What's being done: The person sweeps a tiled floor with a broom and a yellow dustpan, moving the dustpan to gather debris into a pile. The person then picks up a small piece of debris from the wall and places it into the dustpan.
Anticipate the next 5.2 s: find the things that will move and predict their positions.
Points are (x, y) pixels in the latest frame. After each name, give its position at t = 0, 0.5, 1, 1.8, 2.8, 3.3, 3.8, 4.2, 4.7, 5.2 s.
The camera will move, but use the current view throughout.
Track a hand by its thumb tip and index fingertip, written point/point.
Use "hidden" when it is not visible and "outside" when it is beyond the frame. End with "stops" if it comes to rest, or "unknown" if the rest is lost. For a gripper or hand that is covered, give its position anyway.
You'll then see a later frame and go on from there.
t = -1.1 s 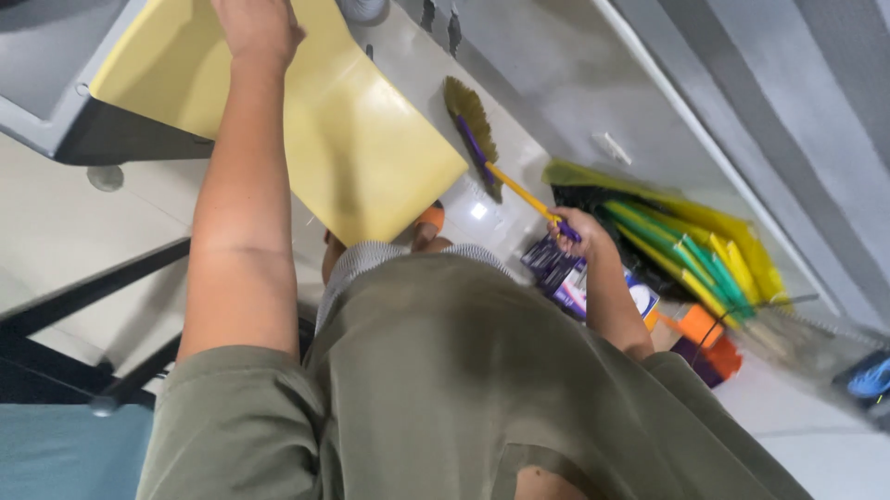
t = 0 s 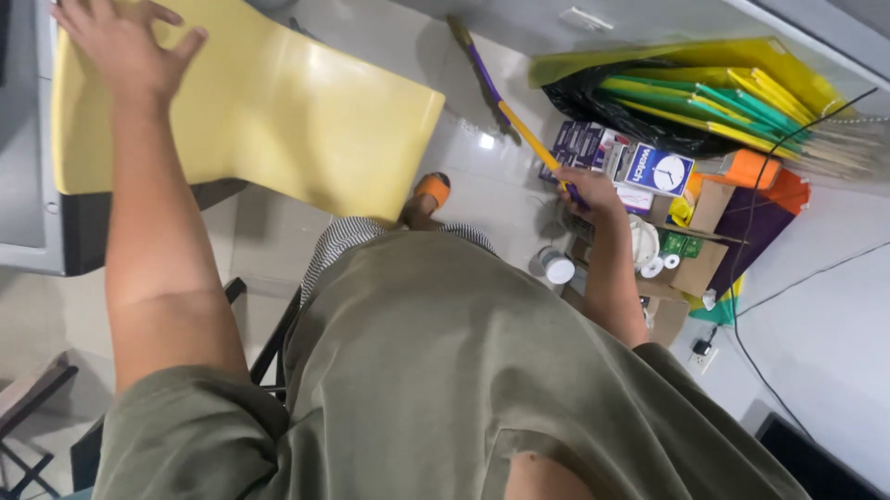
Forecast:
broom with yellow and purple handle: (512, 118) (537, 93) (491, 109) (418, 34) (424, 15) (428, 1) outside (436, 10) (473, 71) (539, 60)
yellow plastic chair: (264, 111) (254, 70) (245, 39) stops
small white paint flake: hidden hidden hidden outside outside outside outside outside outside (700, 162)
right hand: (559, 172)/(557, 172) (594, 171)/(593, 165) (534, 152)/(531, 156) (454, 50)/(442, 56) (470, 25)/(444, 33) outside/(452, 5) outside (489, 5)/(463, 13) (513, 100)/(494, 96) (557, 169)/(542, 164)

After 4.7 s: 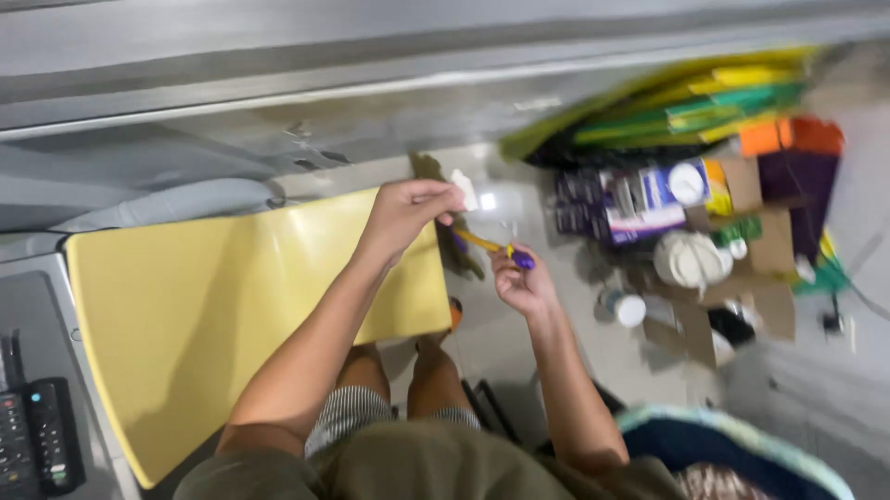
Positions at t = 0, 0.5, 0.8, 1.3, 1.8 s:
broom with yellow and purple handle: (466, 236) (526, 222) (554, 255) (593, 278) (585, 271)
small white paint flake: (463, 189) (801, 395) outside outside (889, 414)
left hand: (452, 197)/(459, 196) (728, 365)/(717, 354) (855, 452)/(837, 436) outside (803, 381)/(801, 375)
right hand: (515, 242)/(495, 247) (595, 298)/(579, 304) (621, 325)/(611, 333) (653, 345)/(632, 343) (618, 354)/(606, 355)

